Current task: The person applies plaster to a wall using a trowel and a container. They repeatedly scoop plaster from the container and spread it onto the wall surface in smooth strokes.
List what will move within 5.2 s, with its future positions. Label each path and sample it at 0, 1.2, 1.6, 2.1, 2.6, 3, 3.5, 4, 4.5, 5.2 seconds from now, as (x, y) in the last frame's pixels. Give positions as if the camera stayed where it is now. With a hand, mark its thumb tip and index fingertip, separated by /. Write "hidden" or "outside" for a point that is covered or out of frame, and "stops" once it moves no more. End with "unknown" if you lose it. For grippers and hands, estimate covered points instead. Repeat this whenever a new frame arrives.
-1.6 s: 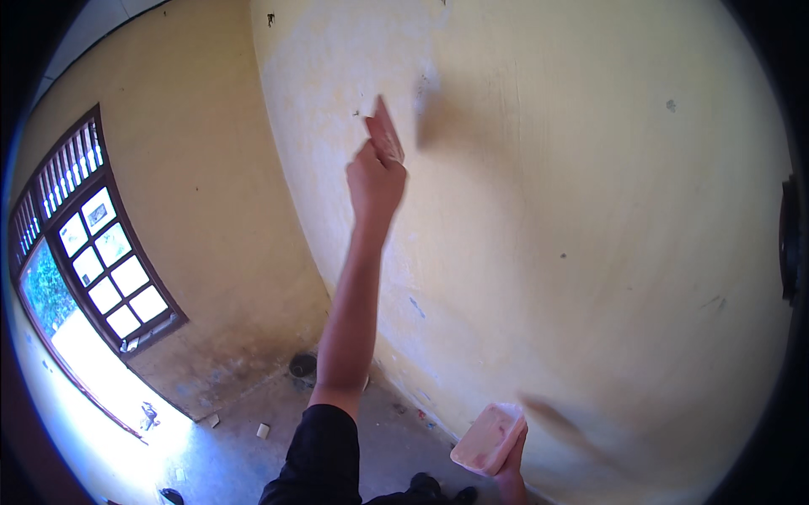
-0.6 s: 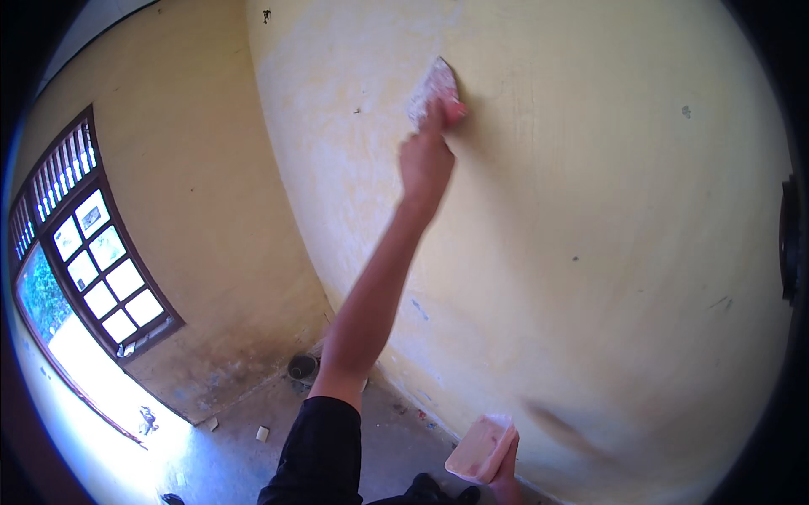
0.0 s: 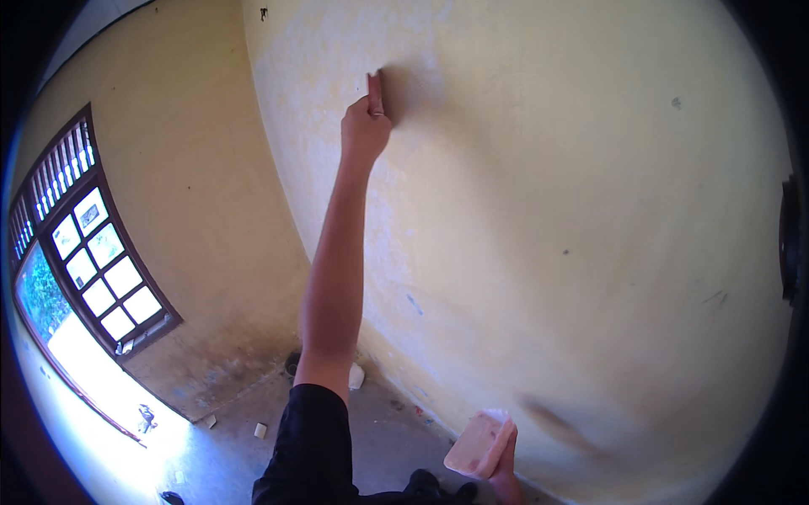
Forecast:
red plastic plaster scraper: (375, 96) (372, 106) (465, 143) (439, 131) (370, 108) (488, 165) (462, 105) (393, 33) (419, 8) (380, 45)
pink plastic plaster container: (480, 443) (481, 443) (480, 447) (484, 450) (487, 448) (482, 440) (486, 440) (494, 436) (492, 430) (484, 437)
left hand: (377, 107)/(382, 108) (372, 120)/(374, 127) (436, 175)/(447, 152) (437, 180)/(437, 141) (373, 123)/(372, 132) (444, 192)/(464, 155) (445, 149)/(460, 111) (412, 26)/(405, 46) (413, 62)/(424, 25) (383, 63)/(387, 61)

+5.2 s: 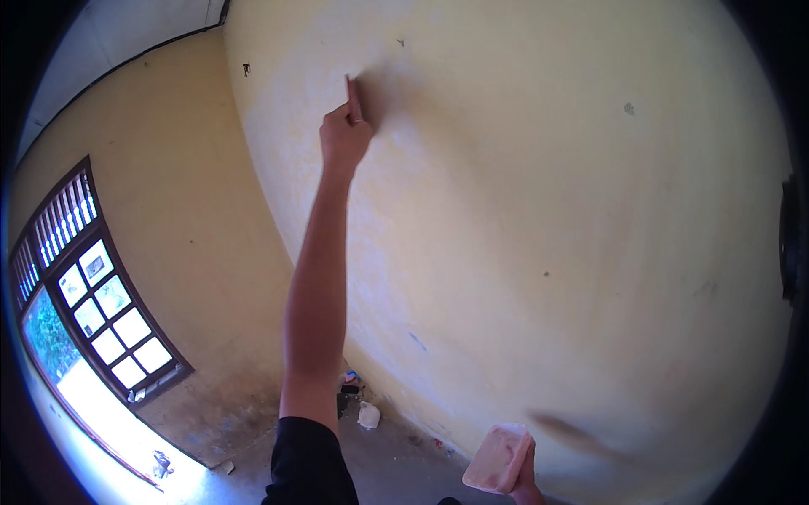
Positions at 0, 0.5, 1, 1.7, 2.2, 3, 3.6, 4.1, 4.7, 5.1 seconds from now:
red plastic plaster scraper: (353, 101) (400, 139) (443, 217) (479, 183) (501, 222) (349, 78) (391, 96) (393, 153) (469, 171) (480, 221)
pink plastic plaster container: (498, 458) (505, 461) (511, 465) (506, 462) (503, 464) (473, 447) (439, 437) (443, 439) (461, 442) (478, 451)
left hand: (357, 118)/(362, 115) (385, 180)/(394, 156) (415, 261)/(420, 231) (447, 202)/(462, 176) (469, 267)/(474, 233) (351, 110)/(352, 89) (393, 130)/(395, 97) (376, 177)/(383, 148) (436, 192)/(449, 160) (461, 243)/(480, 212)
right hand: (536, 437)/(506, 433) (543, 440)/(510, 436) (549, 444)/(518, 440) (542, 439)/(511, 437) (542, 444)/(509, 438) (518, 439)/(489, 432) (474, 433)/(462, 419) (478, 440)/(465, 422) (495, 438)/(475, 422) (518, 445)/(493, 433)

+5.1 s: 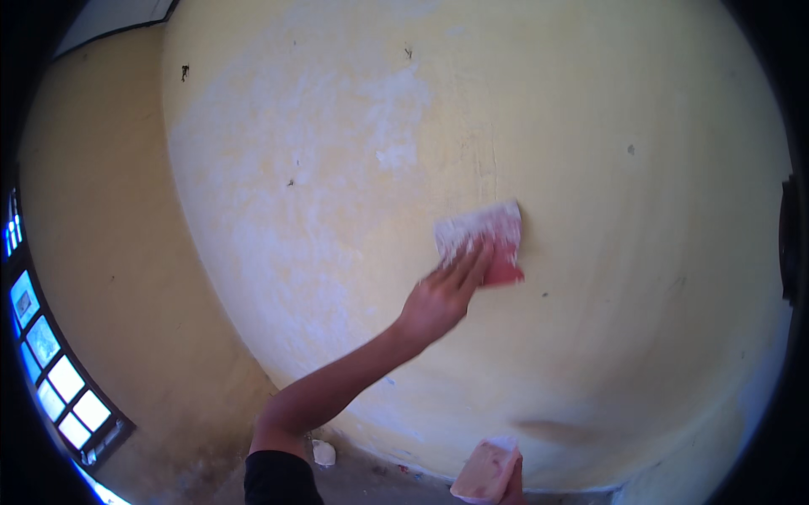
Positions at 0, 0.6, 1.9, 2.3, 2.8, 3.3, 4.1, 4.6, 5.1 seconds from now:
red plastic plaster scraper: (480, 245) (505, 155) (399, 452) (351, 436) (342, 441) (350, 449) (351, 447) (359, 453) (355, 455)
pink plastic plaster container: (485, 471) (495, 474) (416, 472) (377, 456) (369, 451) (374, 450) (373, 452) (377, 455) (368, 455)
left hand: (457, 270)/(484, 236) (471, 205)/(484, 157) (392, 465)/(395, 453) (343, 451)/(347, 445) (337, 455)/(343, 445) (340, 456)/(346, 449) (336, 451)/(339, 447) (346, 455)/(346, 454) (344, 455)/(350, 455)
right hand: (525, 454)/(494, 450) (530, 460)/(497, 453) (446, 461)/(429, 450) (403, 448)/(388, 438) (402, 444)/(381, 431) (410, 443)/(390, 429) (407, 444)/(381, 431) (407, 446)/(381, 433) (401, 441)/(376, 432)

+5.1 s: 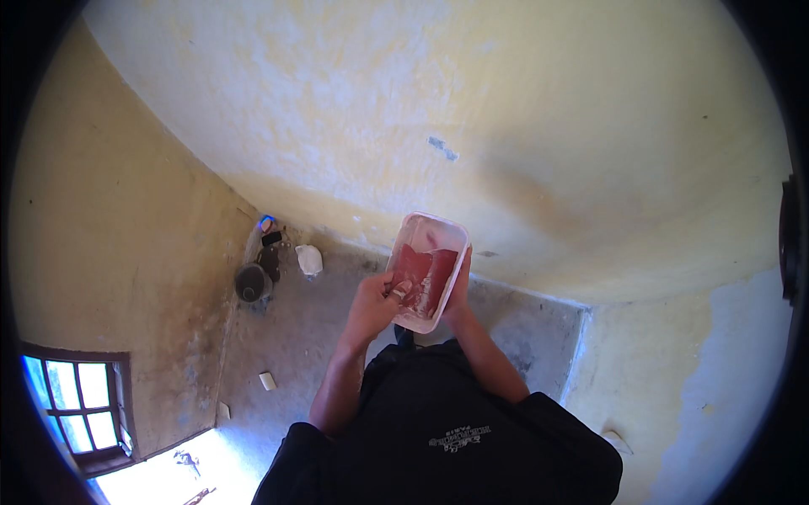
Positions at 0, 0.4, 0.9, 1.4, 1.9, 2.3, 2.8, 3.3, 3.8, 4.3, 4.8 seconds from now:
red plastic plaster scraper: (422, 279) (418, 272) (430, 276) (432, 279) (425, 279) (415, 275) (408, 266) (419, 100) outside outside hidden
pink plastic plaster container: (426, 271) (442, 271) (445, 271) (441, 271) (428, 269) (420, 265) (446, 274) (502, 287) (538, 286) (551, 289) (568, 299)
left hand: (408, 283)/(414, 281) (403, 280)/(408, 277) (416, 286)/(414, 286) (417, 286)/(414, 286) (414, 283)/(418, 283) (400, 276)/(407, 273) (386, 274)/(396, 270) (429, 132)/(432, 125) outside outside unknown
right hand: (471, 245)/(429, 234) (479, 253)/(448, 239) (480, 257)/(447, 244) (478, 255)/(442, 242) (466, 242)/(425, 233) (458, 240)/(419, 235) (486, 257)/(456, 242) (540, 273)/(511, 254) (572, 281)/(548, 257) (582, 274)/(558, 257) (596, 283)/(571, 270)

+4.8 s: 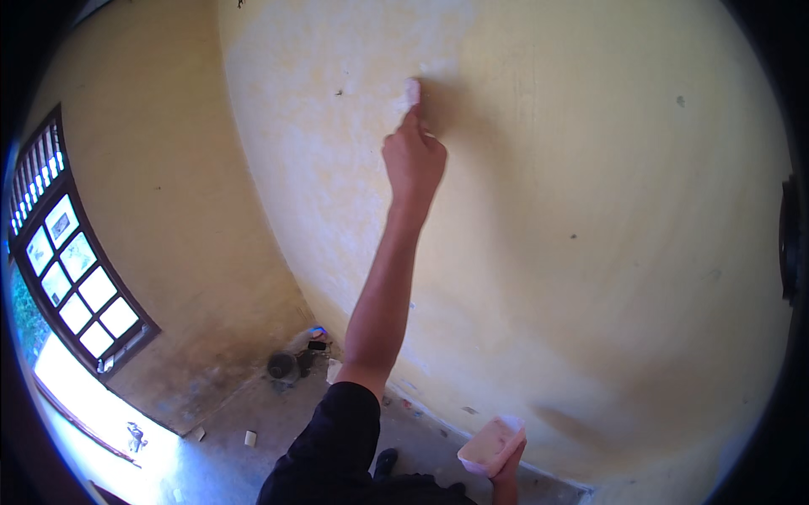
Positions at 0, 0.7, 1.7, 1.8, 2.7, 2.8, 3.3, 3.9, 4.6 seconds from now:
red plastic plaster scraper: (413, 104) (416, 194) (458, 171) (395, 142) (432, 109) (461, 124) (423, 217) (394, 166) (445, 253)
pink plastic plaster container: (492, 446) (487, 449) (476, 442) (479, 443) (485, 446) (485, 445) stops
left hand: (418, 135)/(417, 107) (421, 234)/(413, 196) (433, 211)/(432, 169) (414, 195)/(404, 153) (437, 147)/(437, 121) (455, 172)/(458, 139) (424, 252)/(421, 216) (400, 201)/(403, 178) (431, 284)/(430, 252)
right hand: (527, 438)/(506, 422) (508, 441)/(510, 422) (511, 435)/(492, 420) (514, 435)/(492, 421) (498, 446)/(507, 424) (500, 446)/(506, 424) (512, 436)/(498, 419) (514, 422)/(496, 415) (514, 428)/(501, 417)

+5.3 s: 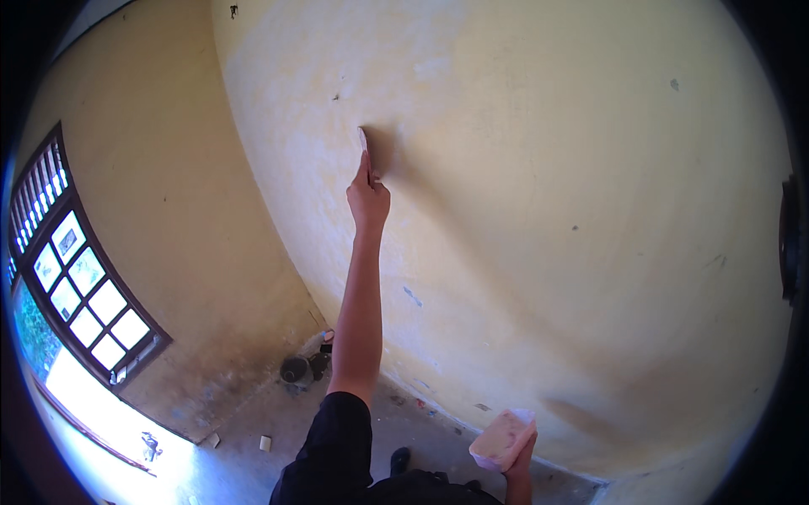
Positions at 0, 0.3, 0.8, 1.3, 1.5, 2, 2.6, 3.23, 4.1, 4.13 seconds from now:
red plastic plaster scraper: (365, 151) (441, 210) (408, 201) (335, 192) (380, 161) (409, 157) (377, 166) (461, 207) (332, 196) (334, 199)
left hand: (371, 181)/(363, 154) (426, 241)/(431, 209) (407, 231)/(402, 203) (342, 200)/(343, 198) (382, 191)/(384, 175) (415, 201)/(403, 166) (383, 181)/(385, 177) (453, 242)/(456, 207) (320, 202)/(324, 197) (318, 203)/(323, 198)
right hand: (539, 429)/(517, 414) (527, 426)/(509, 411) (526, 426)/(508, 413) (534, 433)/(519, 419) (531, 442)/(527, 426) (533, 428)/(516, 416) (532, 425)/(514, 413) (529, 414)/(509, 411) (543, 441)/(540, 421) (543, 441)/(540, 421)

